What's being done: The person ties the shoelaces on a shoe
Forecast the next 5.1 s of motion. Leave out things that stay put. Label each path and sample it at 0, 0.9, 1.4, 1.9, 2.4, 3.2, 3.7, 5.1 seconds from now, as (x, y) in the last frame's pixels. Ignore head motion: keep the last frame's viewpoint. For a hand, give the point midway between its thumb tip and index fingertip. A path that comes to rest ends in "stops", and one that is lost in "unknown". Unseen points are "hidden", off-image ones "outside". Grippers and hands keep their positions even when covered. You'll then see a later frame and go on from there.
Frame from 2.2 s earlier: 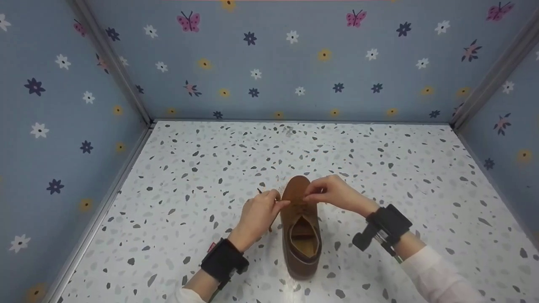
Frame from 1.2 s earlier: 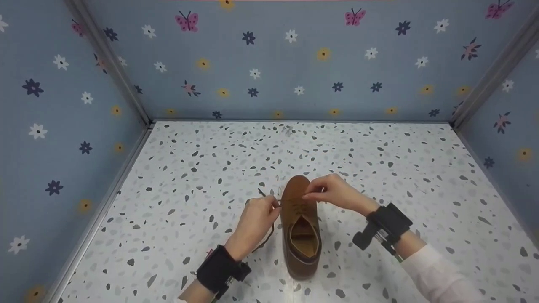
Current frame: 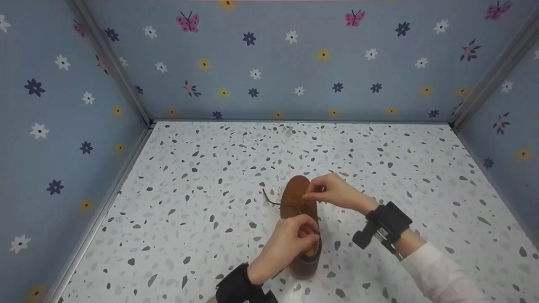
left hand: (311, 229) (288, 194) (292, 199) (295, 200) (295, 201) (295, 200) (295, 199) (294, 204)
right hand: (299, 194) (299, 195) (296, 194) (290, 194) (296, 187) (297, 221) (297, 214) (300, 205)

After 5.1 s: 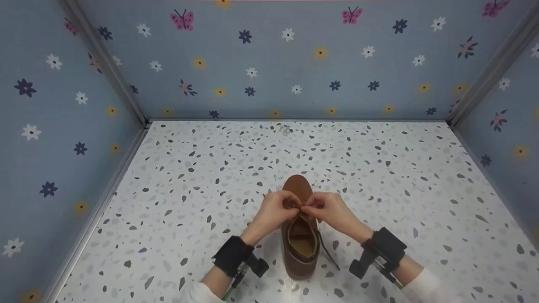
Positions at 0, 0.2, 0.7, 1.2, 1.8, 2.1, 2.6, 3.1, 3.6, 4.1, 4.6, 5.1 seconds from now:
left hand: (292, 204) (292, 203) (292, 204) (292, 203) (291, 202) (292, 202) (291, 202) (292, 201) (290, 197) (286, 201) (281, 207) (277, 215)
right hand: (297, 205) (298, 203) (297, 200) (297, 204) (296, 196) (293, 195) (294, 198) (297, 193) (297, 190) (300, 190) (303, 190) (309, 189)

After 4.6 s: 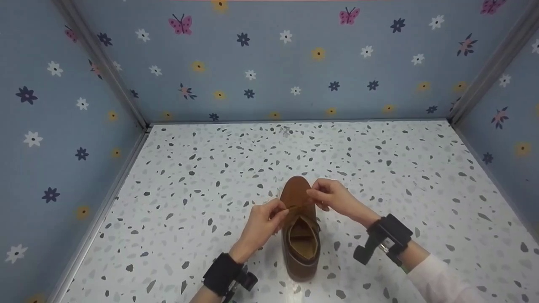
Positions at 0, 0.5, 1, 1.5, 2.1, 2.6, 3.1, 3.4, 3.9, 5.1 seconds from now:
left hand: (281, 209) (277, 217) (271, 222) (265, 224) (269, 221) (274, 228) (265, 237) (263, 240) (260, 243) (257, 245)
right hand: (303, 192) (309, 191) (314, 188) (314, 189) (315, 191) (315, 191) (318, 190) (320, 189) stops

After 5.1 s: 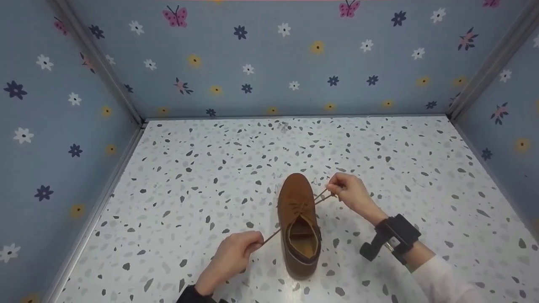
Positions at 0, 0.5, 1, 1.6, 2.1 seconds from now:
brown suede shoe: (299, 226) (299, 226) (299, 226) (303, 226) (311, 221)
brown shoelace: (299, 212) (298, 212) (301, 211) (301, 211) (311, 205)
left hand: (255, 243) (255, 231) (281, 214) (289, 215) (299, 208)
right hand: (322, 183) (322, 196) (315, 195) (305, 213) (315, 207)

